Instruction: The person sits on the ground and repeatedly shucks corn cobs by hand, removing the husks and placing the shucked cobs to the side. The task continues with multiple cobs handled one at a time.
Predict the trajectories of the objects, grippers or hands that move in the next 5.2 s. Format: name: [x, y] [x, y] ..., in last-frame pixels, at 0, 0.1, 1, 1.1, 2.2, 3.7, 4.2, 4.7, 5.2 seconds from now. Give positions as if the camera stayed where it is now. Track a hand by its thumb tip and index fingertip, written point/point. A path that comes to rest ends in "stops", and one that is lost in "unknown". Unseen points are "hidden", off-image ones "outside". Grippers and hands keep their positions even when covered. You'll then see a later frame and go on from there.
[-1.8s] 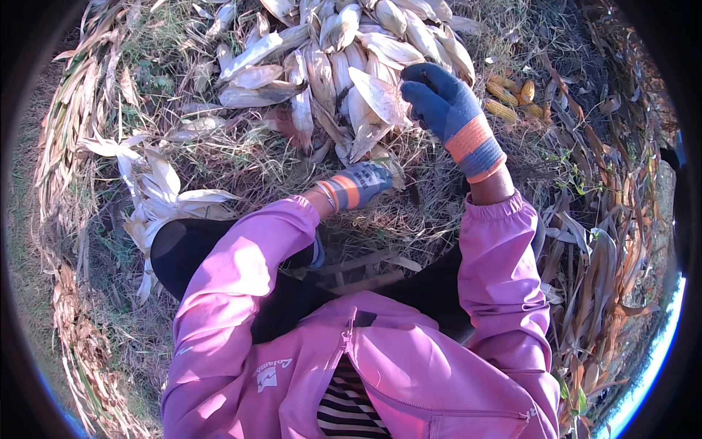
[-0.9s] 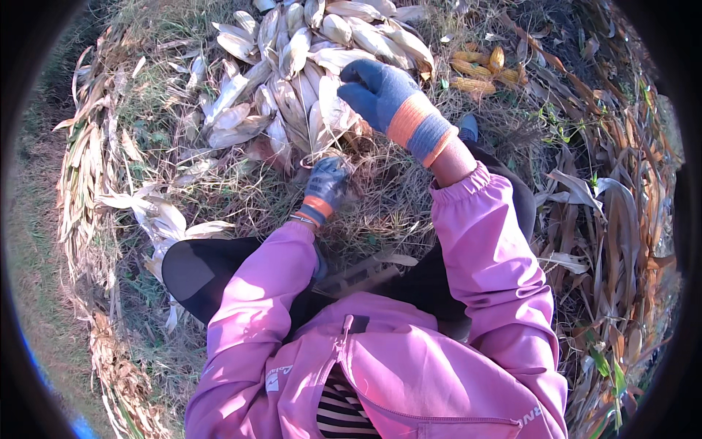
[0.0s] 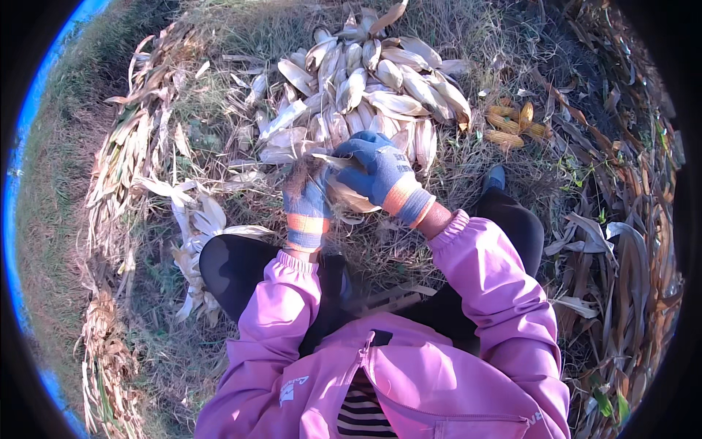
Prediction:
short ear of corn: [344, 189] [347, 190] [347, 200] [348, 200] [321, 180] [297, 164] [311, 154] [345, 137] [347, 132]
bunch of corn husks: hidden hidden hidden hidden hidden hidden hidden [325, 180] [304, 166]
left hand: [312, 166]/[311, 156] [319, 164]/[321, 158] [335, 177]/[335, 169] [334, 177]/[334, 170] [287, 153]/[288, 144] [276, 144]/[285, 137] [294, 155]/[303, 151] [310, 157]/[318, 157] [266, 159]/[276, 151]
right hand: [343, 175]/[343, 153] [343, 176]/[344, 155] [344, 183]/[349, 173] [344, 184]/[349, 174] [347, 173]/[347, 169] [343, 159]/[335, 158] [331, 186]/[348, 152] [373, 126]/[379, 117] [382, 121]/[391, 114]

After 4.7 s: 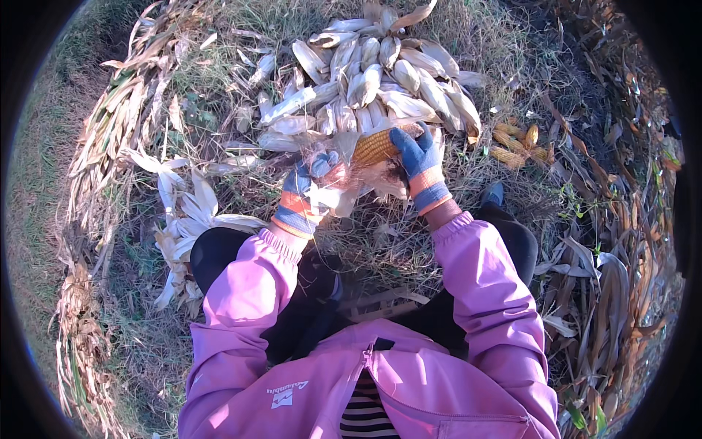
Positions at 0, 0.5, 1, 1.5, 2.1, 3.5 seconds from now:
short ear of corn: [384, 145] [384, 139] [402, 138] [401, 138] [373, 159] [356, 177]
bunch of corn husks: [335, 181] [310, 162] [314, 151] [324, 125] [298, 156] [332, 203]
left hand: [321, 154]/[330, 155] [271, 150]/[282, 143] [251, 130]/[262, 126] [313, 152]/[287, 129] [354, 180]/[337, 152] [327, 173]/[319, 162]
right hand: [393, 131]/[398, 121] [403, 127]/[410, 121] [432, 125]/[428, 123] [429, 125]/[431, 121] [388, 149]/[395, 139] [360, 198]/[382, 174]

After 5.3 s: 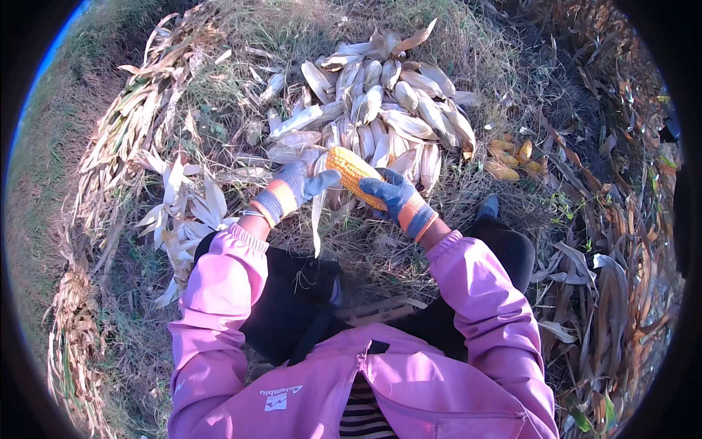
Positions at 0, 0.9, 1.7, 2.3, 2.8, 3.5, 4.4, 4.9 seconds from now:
short ear of corn: [356, 178] [435, 154] [520, 161] stops
long ear of corn: hidden [398, 153] [398, 153] [398, 153] [398, 153] [401, 153] [372, 154] [374, 177]
pale corn husk leaf: [403, 162] [403, 162] [403, 162] [373, 186] [353, 211] stops
narrow corn husk strip: [318, 214] [297, 215] [307, 176] [315, 184] [308, 176] [280, 138] hidden hidden
left hand: [333, 172]/[331, 155] [294, 160]/[304, 160] [314, 189]/[302, 147] [319, 202]/[317, 162] [317, 191]/[313, 167] [327, 172]/[319, 159] [382, 178]/[376, 144] [392, 176]/[376, 150]
right hand: [365, 180]/[365, 176] [442, 144]/[435, 149] [413, 179]/[420, 174] [368, 186]/[366, 166] [397, 184]/[403, 179] [402, 177]/[409, 176] [386, 152]/[387, 134] [380, 145]/[387, 136]

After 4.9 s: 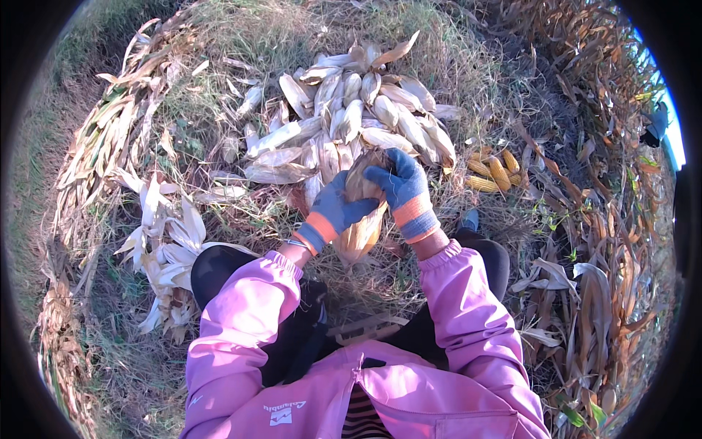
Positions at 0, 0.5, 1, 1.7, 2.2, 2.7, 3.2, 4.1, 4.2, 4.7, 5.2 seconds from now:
long ear of corn: [361, 209] [363, 213] [360, 213] [318, 189] [288, 182] [298, 166] [324, 166] [357, 183] [361, 181] [381, 184] [387, 185]
bunch of corn husks: hidden hidden hidden [352, 218] [359, 220] [345, 197] [339, 212] [341, 210] [343, 211] [339, 215] [342, 220]
left hand: [377, 202]/[360, 174] [367, 195]/[363, 171] [351, 175]/[355, 172] [273, 154]/[279, 159] [237, 147]/[241, 153] [248, 127]/[267, 129] [297, 162]/[284, 131] [308, 157]/[314, 170] [309, 156]/[311, 171] [264, 148]/[270, 154] [254, 152]/[265, 152]
right hand: [365, 172]/[372, 162] [369, 181]/[372, 169] [358, 189]/[362, 179] [359, 209]/[360, 202] [386, 225]/[380, 216] [358, 210]/[359, 181] [345, 197]/[343, 172] [337, 196]/[344, 173] [341, 195]/[349, 170] [379, 174]/[388, 159] [402, 167]/[407, 156]

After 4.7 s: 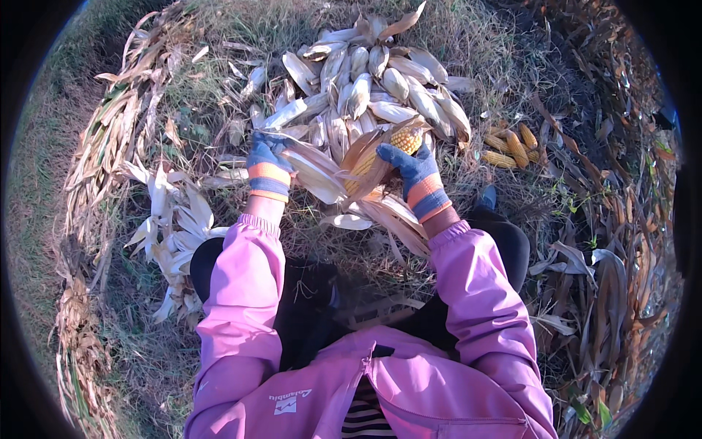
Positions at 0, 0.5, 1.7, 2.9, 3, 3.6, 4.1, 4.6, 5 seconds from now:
long ear of corn: [384, 160] [392, 160] [400, 165] [399, 165] [400, 164] [389, 169] [383, 177] [375, 175] [383, 167]
bunch of corn husks: [342, 195] [346, 200] [362, 210] [371, 221] [371, 221] [359, 216] [356, 217] [357, 213] [361, 212]
left hand: [260, 130]/[267, 136] [251, 136]/[263, 135] [367, 185]/[364, 169] [368, 206]/[358, 183] [367, 202]/[358, 180] [350, 196]/[339, 178] [345, 196]/[335, 182] [337, 187]/[330, 173] [343, 187]/[338, 168]
right hand: [381, 149]/[391, 133] [406, 141]/[412, 129] [397, 144]/[411, 132] [410, 137]/[416, 130] [415, 135]/[419, 129] [411, 156]/[416, 149] [405, 182]/[410, 160] [395, 181]/[402, 161] [413, 169]/[414, 153]

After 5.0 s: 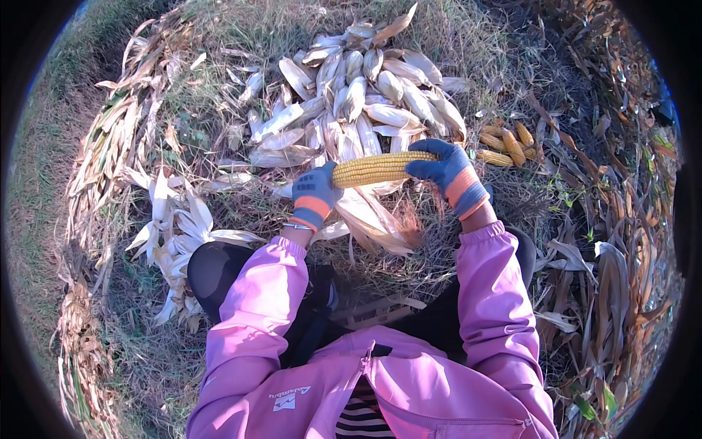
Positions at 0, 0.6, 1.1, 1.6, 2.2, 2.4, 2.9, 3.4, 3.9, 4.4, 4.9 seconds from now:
long ear of corn: [382, 168] [376, 162] [486, 107] [491, 131] stops
ear of corn in white husk: hidden hidden hidden [370, 142] [370, 142] [370, 142] [370, 142] [370, 142] [363, 143] [356, 157] [305, 157]
bunch of corn husks: [360, 212] [362, 196] [315, 133] [196, 121] [157, 210] stops
left hand: [342, 187]/[337, 169] [326, 164]/[318, 153] [279, 143]/[275, 141] [204, 150]/[199, 145] [134, 245]/[138, 245] [146, 250]/[151, 247] [180, 155]/[187, 152] [252, 157]/[258, 156] [267, 161]/[274, 158] [287, 154]/[294, 153] [296, 144]/[327, 153]
right hand: [409, 168]/[411, 153] [420, 158]/[413, 156] [491, 131]/[487, 126] [420, 146]/[417, 145] [387, 166]/[386, 163] [366, 178]/[365, 174] [395, 181]/[393, 179] [375, 183]/[383, 176] [364, 189]/[380, 185] [367, 175]/[375, 160] [324, 176]/[340, 134]

